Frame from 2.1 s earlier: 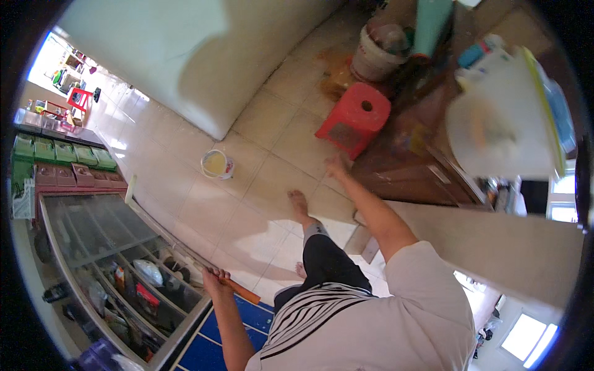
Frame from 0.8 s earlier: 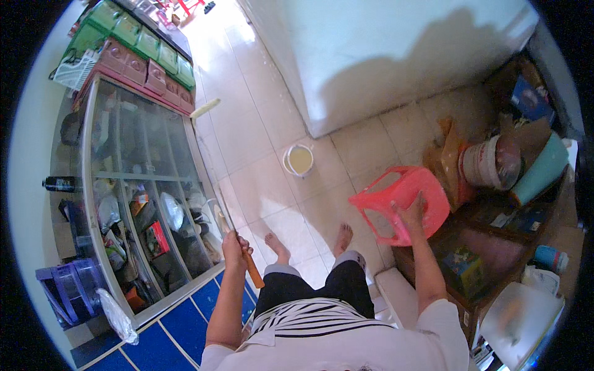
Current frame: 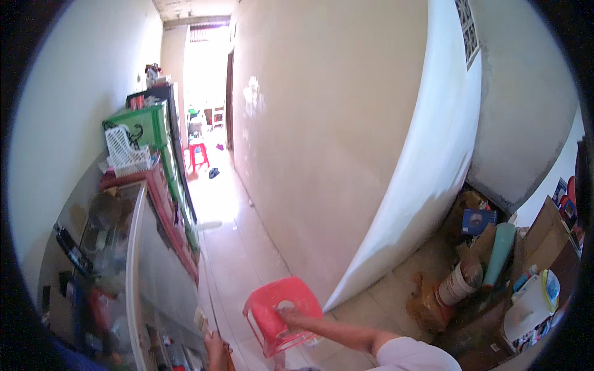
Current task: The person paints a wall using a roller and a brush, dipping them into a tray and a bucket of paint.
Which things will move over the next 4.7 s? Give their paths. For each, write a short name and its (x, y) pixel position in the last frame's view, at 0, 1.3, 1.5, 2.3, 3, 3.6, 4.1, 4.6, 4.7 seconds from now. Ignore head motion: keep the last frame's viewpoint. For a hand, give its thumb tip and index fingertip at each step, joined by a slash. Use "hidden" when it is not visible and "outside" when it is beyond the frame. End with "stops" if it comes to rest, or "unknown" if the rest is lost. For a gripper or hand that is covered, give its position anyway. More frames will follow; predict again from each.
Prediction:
red plastic stool: (281, 313) (253, 274) (257, 268) (243, 262) stops
long paint roller with orange handle: (208, 292) (230, 242) (234, 238) (264, 205) (253, 160) (285, 116) (322, 81) (304, 24) (303, 16)
wooden-handled paintbrush: (203, 325) (223, 254) (228, 251) (255, 219) (237, 212) hidden hidden hidden hidden
left hand: (216, 329)/(217, 331) (228, 260)/(229, 264) (233, 257)/(234, 261) (263, 223)/(265, 229) (242, 220)/(241, 220) (228, 217)/(229, 220) (239, 223)/(239, 224) stops
right hand: (280, 335)/(275, 306) (253, 295)/(244, 279) (252, 285)/(248, 271) (271, 249)/(269, 254) (249, 214)/(256, 216) (255, 183)/(272, 181) (286, 159)/(297, 160) (290, 77)/(302, 79) (295, 65)/(306, 64)

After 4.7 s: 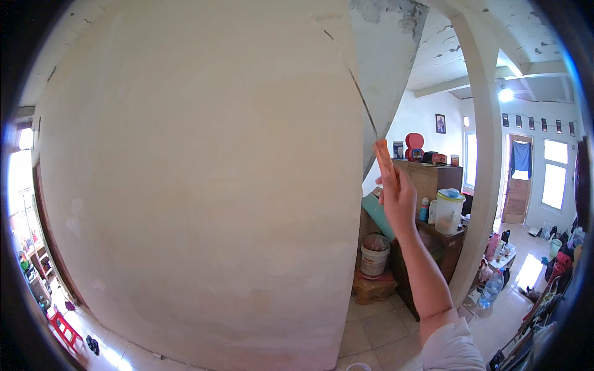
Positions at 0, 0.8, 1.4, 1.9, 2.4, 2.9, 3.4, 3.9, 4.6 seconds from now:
long paint roller with orange handle: (358, 91) (355, 43) (349, 9) (353, 33) (365, 113) (389, 117) (374, 253) (366, 239) (374, 107)
right hand: (384, 174)/(387, 168) (375, 83)/(380, 80) (358, 25)/(366, 29) (369, 53)/(374, 64) (387, 183)/(392, 176) (428, 199)/(430, 188) (388, 339)/(396, 326) (381, 325)/(389, 313) (394, 162)/(399, 154)

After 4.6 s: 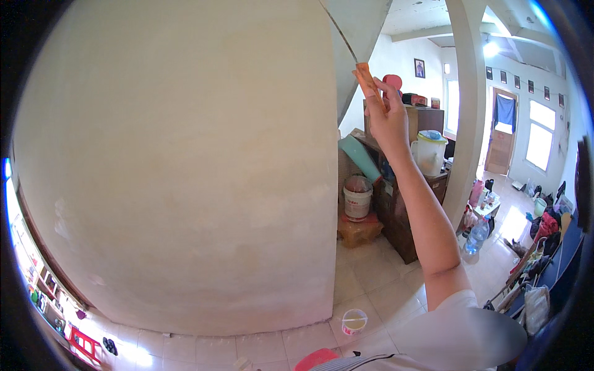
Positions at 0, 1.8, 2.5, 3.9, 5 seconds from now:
long paint roller with orange handle: (342, 35) (342, 181) (337, 243) outside outside
right hand: (369, 94)/(374, 86) (360, 257)/(363, 258) (355, 308)/(357, 306) outside/(346, 16) (332, 35)/(337, 20)

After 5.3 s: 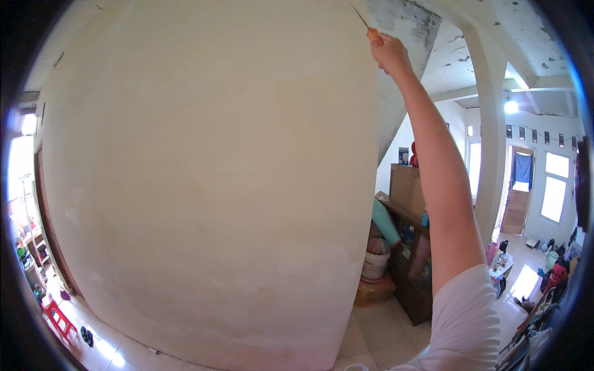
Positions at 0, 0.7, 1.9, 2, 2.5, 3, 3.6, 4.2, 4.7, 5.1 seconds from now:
long paint roller with orange handle: (360, 17) (363, 85) (373, 138) (370, 155) (415, 211) (440, 248) (422, 276) (424, 288) (457, 281) (487, 279)
wooden-handled paintbrush: hidden hidden outside (238, 355) (274, 325) (315, 335) (350, 338) (358, 329) (375, 323) (416, 298)
left hand: outside outside outside (249, 367)/(247, 367) (278, 339)/(280, 342) (316, 345)/(317, 348) (351, 343)/(349, 349) (358, 334)/(355, 339) (374, 327)/(372, 331) (415, 301)/(414, 305)
right hand: (376, 39)/(372, 37) (382, 138)/(388, 122) (374, 178)/(379, 170) (372, 198)/(374, 195) (406, 265)/(410, 264) (426, 290)/(429, 291) (424, 314)/(427, 313) (431, 325)/(435, 324) (458, 314)/(463, 314) (484, 304)/(488, 305)

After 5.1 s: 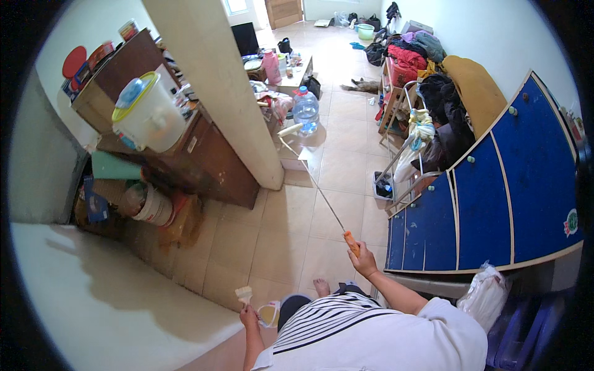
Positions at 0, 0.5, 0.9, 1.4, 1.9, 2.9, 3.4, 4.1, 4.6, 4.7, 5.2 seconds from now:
long paint roller with orange handle: (320, 191) (353, 113) (356, 71) (355, 40) (352, 24) (338, 5) (336, 0) outside outside outside outside
wooden-handled paintbrush: (245, 297) (270, 207) (296, 131) (297, 98) (312, 68) (306, 33) (309, 24) (320, 7) (330, 1) (334, 1) (350, 7)
left hand: (249, 304)/(253, 309) (272, 209)/(273, 217) (297, 131)/(296, 137) (301, 95)/(298, 101) (312, 65)/(311, 70) (308, 31)/(308, 34) (311, 21)/(311, 24) (320, 5)/(321, 6) (331, 0)/(331, 2) outside/(334, 1) (349, 5)/(349, 6)
right hand: (350, 252)/(357, 244) (371, 173)/(379, 168) (369, 104)/(376, 103) (369, 59)/(373, 59) (362, 37)/(366, 37) (345, 10)/(348, 11) (343, 4)/(345, 5) outside outside outside outside

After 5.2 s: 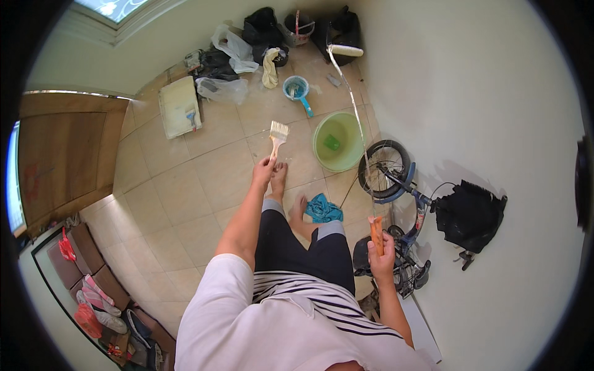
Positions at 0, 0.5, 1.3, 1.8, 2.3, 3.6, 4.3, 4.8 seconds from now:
long paint roller with orange handle: (363, 144) (358, 114) (342, 113) (303, 117) (233, 214) (290, 368) outside outside
wooden-handled paintbrush: (278, 138) (305, 91) (301, 85) (313, 91) (313, 91) hidden hidden hidden
left hand: (275, 158)/(276, 159) (304, 102)/(303, 105) (298, 101)/(294, 106) (260, 184)/(260, 192) (283, 291)/(287, 290) (372, 369)/(369, 365) outside outside
right hand: (370, 244)/(377, 236) (363, 186)/(370, 183) (350, 173)/(358, 168) (344, 198)/(352, 186) (326, 241)/(325, 226) (316, 357)/(308, 352) outside outside

